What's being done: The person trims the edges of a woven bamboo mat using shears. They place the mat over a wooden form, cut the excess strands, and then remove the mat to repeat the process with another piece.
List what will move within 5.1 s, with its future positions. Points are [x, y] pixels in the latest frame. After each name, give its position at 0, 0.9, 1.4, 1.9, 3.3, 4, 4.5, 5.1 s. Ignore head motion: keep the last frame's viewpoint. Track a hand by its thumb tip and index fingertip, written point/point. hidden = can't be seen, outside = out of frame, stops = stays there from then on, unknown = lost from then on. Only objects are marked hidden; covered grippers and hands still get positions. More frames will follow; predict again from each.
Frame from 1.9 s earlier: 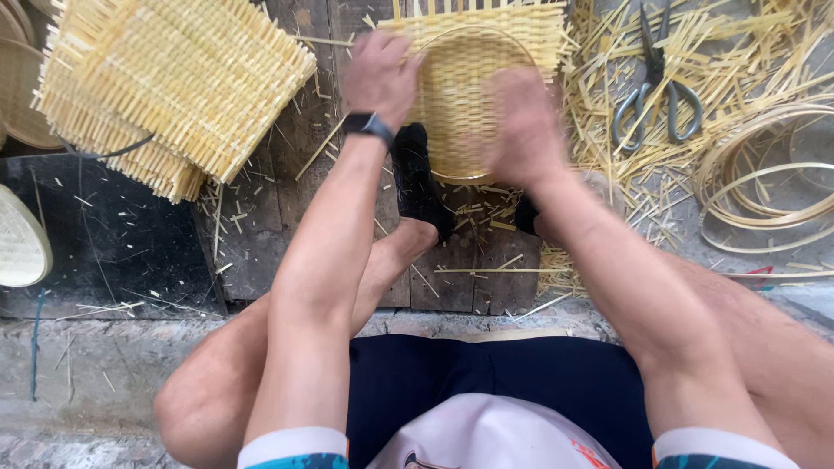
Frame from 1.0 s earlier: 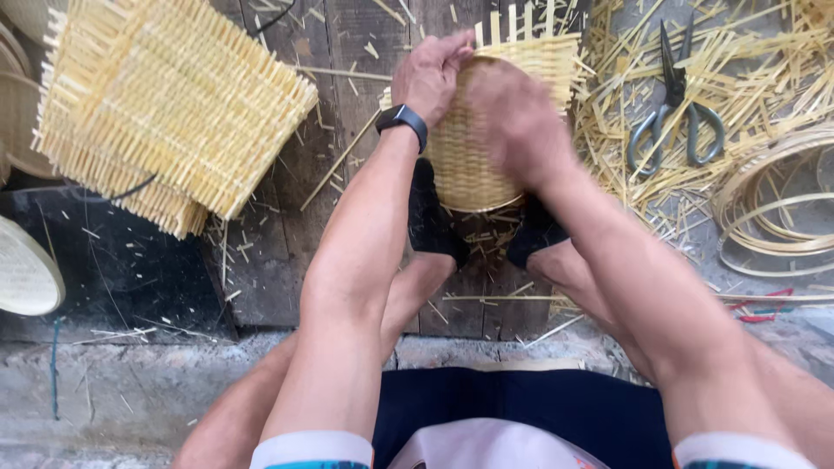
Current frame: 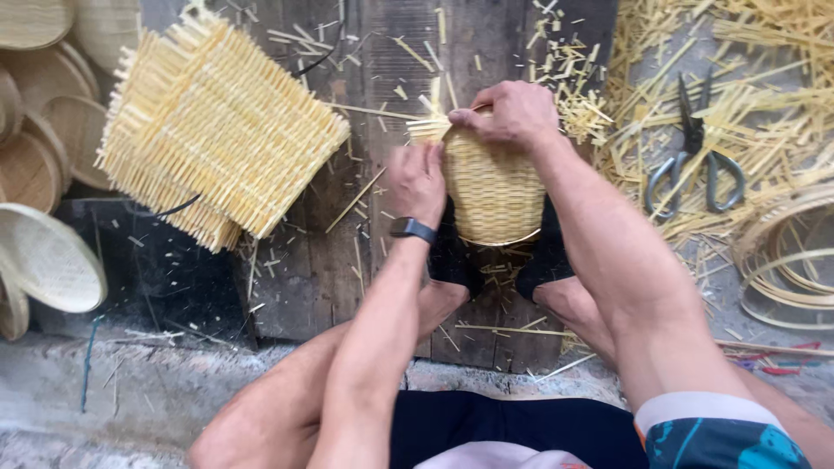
woven bamboo mat: [495, 180] [541, 159] [522, 205] [543, 179] [527, 173] [536, 180] [550, 185] [556, 189]
round wooden form: hidden [541, 132] [522, 197] [544, 168] [530, 173] [539, 181] [555, 182] [562, 187]
metal shears: [693, 146] [693, 146] [693, 146] [693, 146] [739, 187] [643, 247] [629, 198] [622, 161]
left hand: [432, 139]/[425, 141] [563, 189]/[593, 162] [442, 224]/[441, 207] [397, 188]/[378, 171] [555, 197]/[508, 134] [581, 178]/[489, 158] [601, 182]/[506, 169] [592, 204]/[527, 149]
right hand: [445, 120]/[473, 115] outside [522, 244]/[487, 183] [530, 220]/[492, 179] [682, 219]/[670, 221] [637, 272]/[673, 253] [640, 217]/[668, 217] [649, 184]/[681, 178]

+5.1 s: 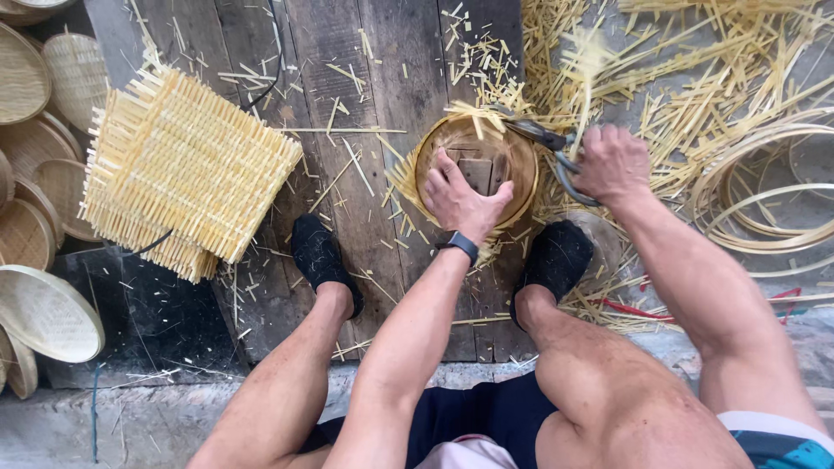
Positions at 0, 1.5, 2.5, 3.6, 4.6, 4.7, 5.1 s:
woven bamboo mat: [472, 176] [460, 180] [464, 187] [468, 191] [470, 185] [470, 183] [478, 200]
round wooden form: [477, 173] [464, 188] [462, 192] [466, 197] [470, 185] [468, 184] [476, 203]
metal shears: [554, 143] [542, 163] [548, 156] [529, 154] [615, 155] [603, 161] [589, 157]
left hand: [508, 184]/[437, 144] [485, 216]/[439, 153] [494, 212]/[469, 159] [468, 238]/[472, 159] [467, 158]/[444, 122] [448, 135]/[431, 115] [478, 144]/[474, 137]
right hand: [574, 159]/[601, 149] [548, 168]/[575, 142] [562, 164]/[584, 153] [554, 159]/[569, 142] [614, 174]/[672, 140] [598, 189]/[652, 149] [519, 181]/[527, 179]

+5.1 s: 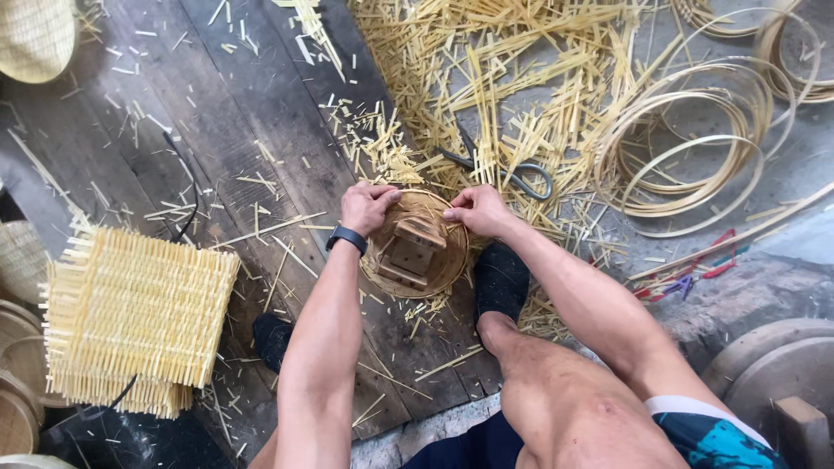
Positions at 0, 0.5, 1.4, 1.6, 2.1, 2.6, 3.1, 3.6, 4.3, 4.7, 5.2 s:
woven bamboo mat: [416, 244] [412, 240] [409, 237] [407, 240] [393, 220] [389, 224] [382, 250] hidden hidden hidden hidden
bamboo hoop: [416, 244] [412, 241] [408, 238] [406, 240] [391, 221] [387, 225] [381, 251] hidden hidden hidden hidden
round wooden form: [414, 248] [413, 243] [408, 238] [406, 240] [407, 235] [405, 243] [445, 242] [425, 252] [380, 236] [379, 233] hidden
woven bamboo mat: [150, 306] [150, 306] [150, 306] [150, 306] [150, 306] [150, 306] [150, 306] [150, 306] [148, 297] [96, 292] [364, 245]
left hand: [397, 194]/[392, 188] [358, 241]/[354, 242] [400, 287]/[402, 285] [393, 286]/[393, 283] [366, 261]/[361, 239] [359, 255]/[363, 238] [339, 281]/[346, 285] [380, 221]/[394, 228] [220, 311]/[193, 302] [150, 304]/[150, 299] [362, 297]/[347, 284]
right hand: [444, 216]/[452, 210] [451, 231]/[459, 228] [454, 251]/[455, 252] [449, 253]/[456, 243] [406, 283]/[442, 208] [415, 280]/[438, 213] [469, 270]/[468, 203] [452, 273]/[445, 212] [426, 234]/[418, 228] [449, 217]/[441, 215] [432, 221]/[435, 213]

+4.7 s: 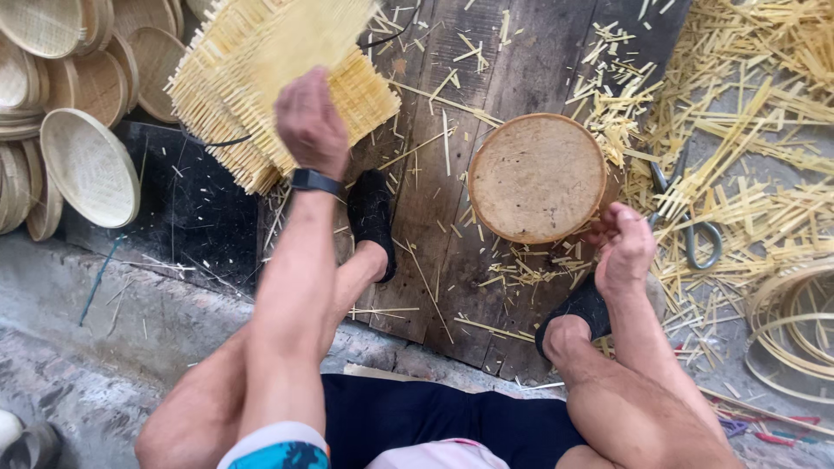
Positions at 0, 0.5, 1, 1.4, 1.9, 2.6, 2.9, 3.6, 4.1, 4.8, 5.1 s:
woven bamboo mat: [302, 39] [536, 178] [543, 167] stops
bamboo hoop: [808, 358] [808, 358] [808, 358] outside outside [773, 145] [651, 117] [568, 227] [547, 166] [538, 163] [541, 163]
left hand: [332, 86]/[333, 82] [493, 220]/[491, 199] [469, 168]/[452, 142] [567, 263]/[569, 244] [586, 272]/[589, 241] [516, 130]/[555, 105] [563, 199]/[575, 193] [489, 118]/[484, 154] [467, 115]/[475, 126] [474, 151]/[471, 145] [475, 150]/[471, 142]
right hand: [623, 211]/[607, 204] [594, 203]/[600, 198] [662, 220]/[664, 219] [798, 323]/[824, 335] outside outside [798, 232]/[797, 169] [701, 147]/[692, 205] [643, 169]/[643, 171] [607, 165]/[616, 157] [610, 166]/[618, 158]

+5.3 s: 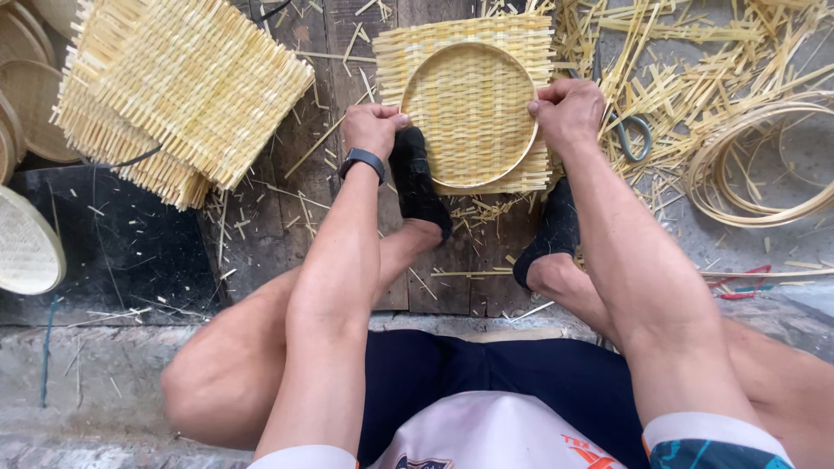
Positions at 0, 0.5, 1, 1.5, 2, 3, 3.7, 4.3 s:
woven bamboo mat: [465, 104] [464, 100] [477, 94] [470, 99] [472, 116] [464, 133] [471, 126] [504, 105]
bamboo hoop: [469, 113] [467, 115] [478, 114] [472, 115] [473, 125] [464, 136] [475, 125] hidden
left hand: [403, 118]/[395, 111] [402, 119]/[394, 114] [466, 45]/[456, 47] [459, 48]/[455, 55] [466, 48]/[450, 61] [406, 100]/[405, 118] [405, 114]/[408, 121] [485, 142]/[507, 125]
right hand: [532, 101]/[537, 93] [531, 102]/[537, 95] [430, 190]/[425, 147] [472, 68]/[465, 52] [497, 23]/[484, 49] [409, 76]/[445, 69] [410, 52]/[425, 53] [665, 155]/[670, 148]

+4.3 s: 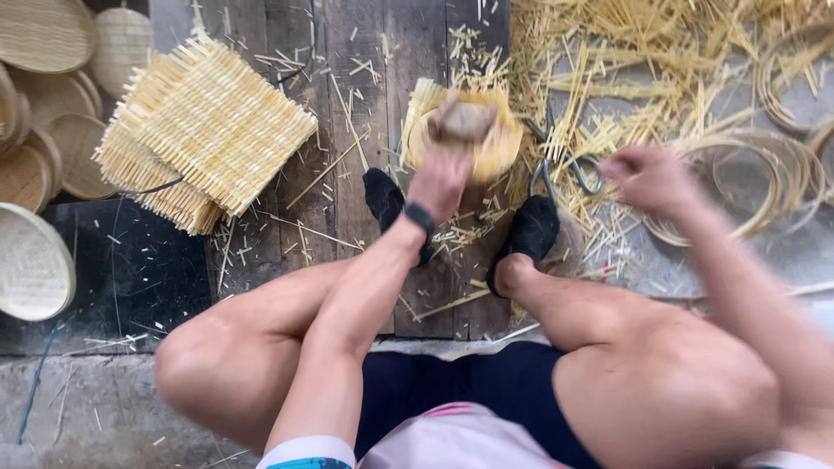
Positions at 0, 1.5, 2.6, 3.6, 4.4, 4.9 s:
round wooden form: [461, 126] [490, 143] [496, 153] [483, 141] [497, 151] [494, 151]
metal shears: [558, 154] [568, 166] [593, 135] [546, 159] [549, 150] [547, 148]
woven bamboo mat: [463, 133] [485, 143] [495, 149] [481, 140] [494, 150] [491, 139]
left hand: [454, 167]/[470, 151] [519, 171]/[461, 128] [494, 192]/[491, 119] [510, 168]/[456, 121] [499, 190]/[487, 118] [502, 189]/[484, 116]
right hand: [605, 166]/[612, 161] [567, 199]/[591, 174] [579, 164]/[583, 170] [552, 185]/[579, 179] [562, 165]/[584, 163] [568, 160]/[580, 158]

